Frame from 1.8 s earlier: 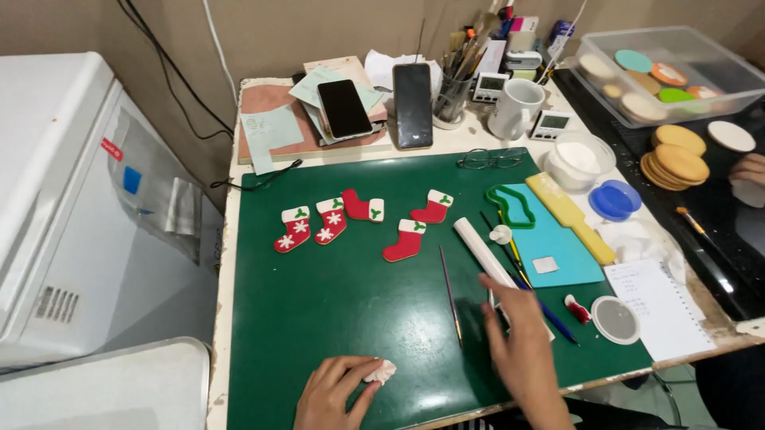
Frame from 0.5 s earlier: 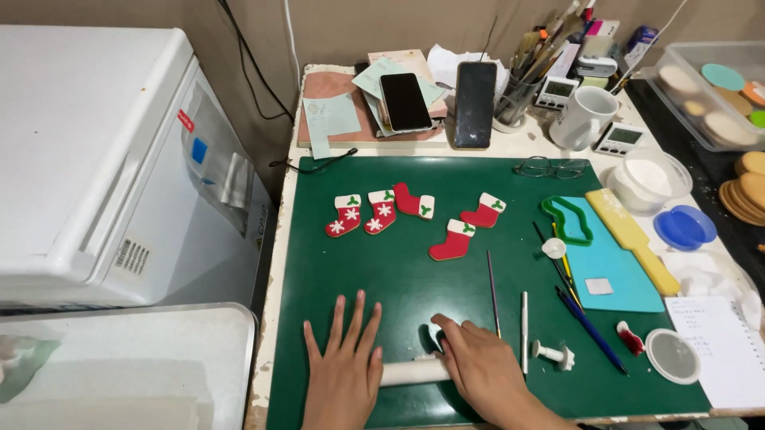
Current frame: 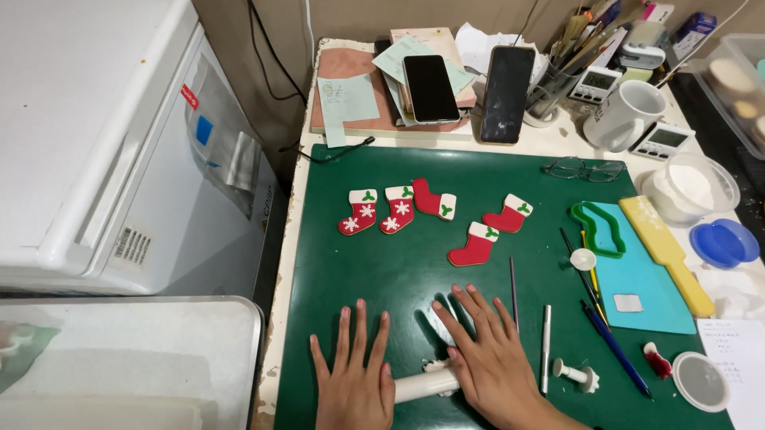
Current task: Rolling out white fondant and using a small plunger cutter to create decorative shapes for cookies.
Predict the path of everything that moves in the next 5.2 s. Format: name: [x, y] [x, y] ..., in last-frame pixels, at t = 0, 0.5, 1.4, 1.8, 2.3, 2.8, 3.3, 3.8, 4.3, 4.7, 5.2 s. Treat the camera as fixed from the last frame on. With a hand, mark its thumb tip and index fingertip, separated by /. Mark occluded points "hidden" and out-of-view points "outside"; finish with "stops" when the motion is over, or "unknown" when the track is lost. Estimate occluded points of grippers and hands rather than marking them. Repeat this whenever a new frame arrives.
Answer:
white rolling pin: [423, 385] [417, 373] [420, 380] [419, 410] outside [435, 397] [435, 386] [434, 374] [431, 379] [430, 371] [429, 365]
piece of white fondant: [440, 370] [440, 370] [440, 370] [440, 385] [435, 400] [443, 387] stops
left hand: [390, 364]/[387, 313] [383, 345]/[379, 295] [388, 358]/[384, 309] [417, 424]/[406, 394] outside [432, 413]/[416, 351] [407, 371]/[396, 321] [398, 351]/[390, 303] [400, 362]/[394, 314] [399, 354]/[391, 306] [395, 340]/[386, 290]
right hand: [448, 347]/[434, 304] [441, 327]/[425, 285] [431, 356]/[419, 312] [433, 372]/[426, 361] [439, 403]/[434, 397] [450, 358]/[440, 317] [446, 351]/[439, 303] [449, 319]/[442, 277] [445, 334]/[433, 295] [443, 322]/[430, 286] [440, 308]/[428, 273]

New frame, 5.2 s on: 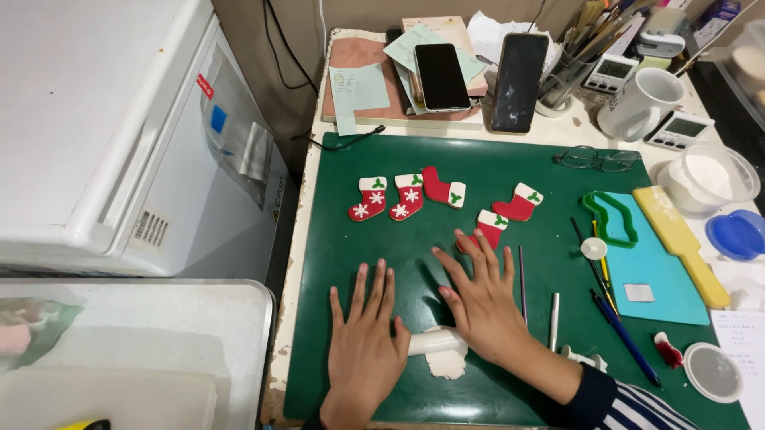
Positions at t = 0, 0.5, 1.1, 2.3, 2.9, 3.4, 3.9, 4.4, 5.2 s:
white rolling pin: [433, 342] [430, 351] [425, 390] [432, 346] [426, 334] [434, 369] [428, 338] [433, 380] [432, 366]
left hand: [399, 318]/[391, 269] [401, 331]/[391, 280] [417, 406]/[416, 379] [409, 320]/[394, 273] [394, 304]/[390, 250] [414, 366]/[393, 314] [395, 299]/[382, 251] [413, 372]/[396, 321] [406, 339]/[392, 288]
right hand: [444, 288]/[433, 254] [440, 303]/[428, 269] [435, 344]/[433, 336] [440, 297]/[426, 260] [439, 284]/[424, 248] [451, 347]/[439, 299] [434, 292]/[420, 253] [448, 360]/[436, 310] [442, 329]/[438, 281]

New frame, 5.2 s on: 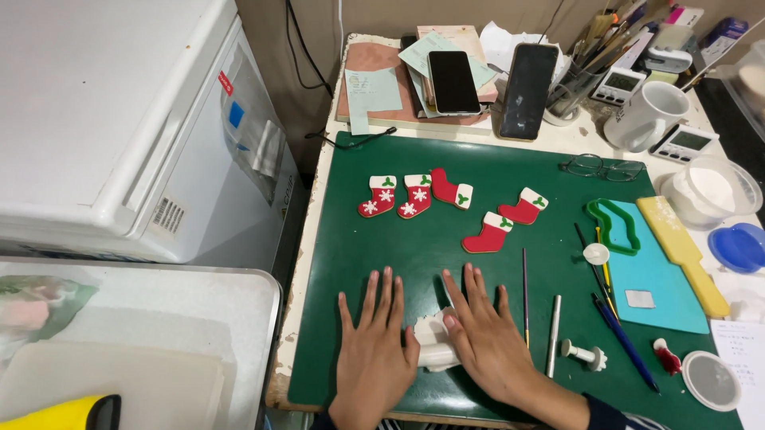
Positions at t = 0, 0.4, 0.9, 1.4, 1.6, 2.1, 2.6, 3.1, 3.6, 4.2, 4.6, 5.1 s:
white rolling pin: [436, 355] [437, 380] [438, 367] [438, 313] [439, 327] [438, 379] [437, 326] [438, 343] [437, 386] [598, 303] [604, 323] [604, 323]
white snowflake plunger cutter: [583, 354] [583, 354] [583, 354] [583, 354] [583, 354] [583, 354] [583, 354] [583, 354] [583, 354] [583, 354] [574, 353] outside
left hand: [411, 328]/[401, 277] [415, 368]/[402, 315] [422, 356]/[399, 307] [404, 261]/[390, 213] [408, 288]/[396, 240] [422, 382]/[403, 336] [407, 282]/[394, 237] [416, 321]/[397, 276] [427, 393]/[412, 350] [392, 358]/[386, 315] [388, 358]/[400, 328] [387, 350]/[396, 331]
right hand: [447, 319]/[445, 274] [454, 370]/[452, 317] [471, 377]/[458, 337] [453, 268]/[445, 231] [451, 299]/[448, 254] [475, 376]/[471, 329] [453, 279]/[440, 246] [451, 320]/[449, 274] [472, 387]/[461, 342] [613, 345]/[625, 316] [569, 364]/[565, 343] [750, 173]/outside

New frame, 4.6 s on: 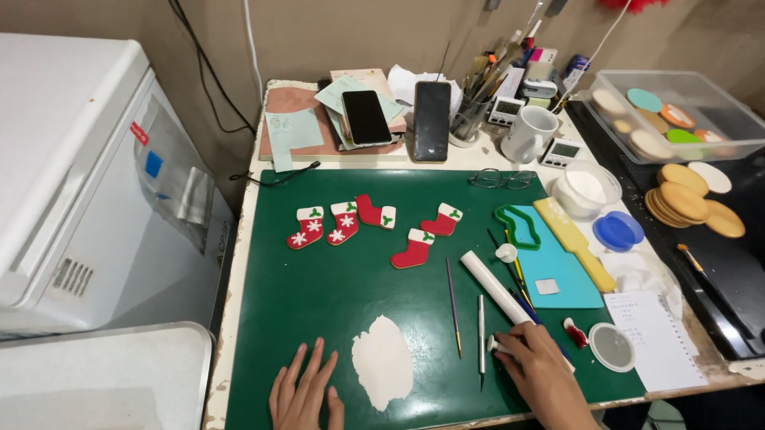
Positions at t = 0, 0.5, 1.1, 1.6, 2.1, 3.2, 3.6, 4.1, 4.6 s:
white snowflake plunger cutter: [500, 346] [615, 171] [584, 185] [601, 176] [606, 174] [592, 179] [597, 175] [581, 176] [576, 185]
right hand: [498, 358]/[493, 340] [604, 174]/[621, 163] [574, 186]/[587, 182] [596, 172]/[613, 172] [600, 175]/[613, 169] [583, 173]/[601, 170] [595, 175]/[603, 172] [580, 182]/[585, 179] [567, 189]/[577, 185]

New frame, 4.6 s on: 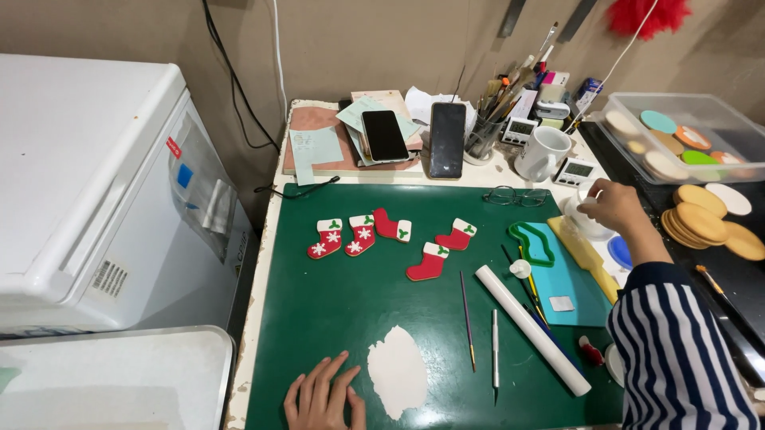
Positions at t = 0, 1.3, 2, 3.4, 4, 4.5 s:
white snowflake plunger cutter: [587, 203] [503, 229] [604, 177] [599, 203] [590, 201] [614, 193]
right hand: [578, 207]/[589, 204] [507, 223]/[501, 233] [624, 174]/[613, 173] [593, 201]/[598, 200] [589, 203]/[596, 199] [619, 188]/[620, 181]

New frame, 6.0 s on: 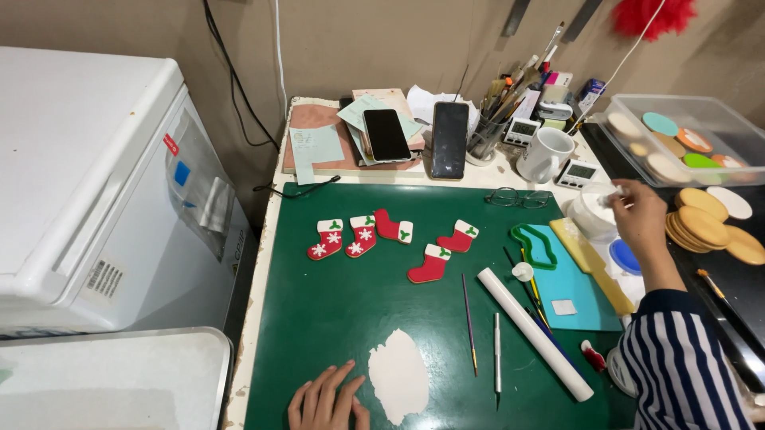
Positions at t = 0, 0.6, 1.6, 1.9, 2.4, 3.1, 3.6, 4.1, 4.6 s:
white snowflake plunger cutter: [612, 196] [608, 201] [636, 197] [636, 198] [623, 207] [598, 249] [581, 315] [456, 329] [396, 342]
right hand: [615, 194]/[610, 183] [603, 202]/[602, 192] [646, 190]/[632, 184] [642, 192]/[650, 195] [636, 202]/[628, 202] [594, 238]/[582, 246] [577, 284]/[565, 316] [457, 327]/[447, 327] [394, 347]/[395, 345]

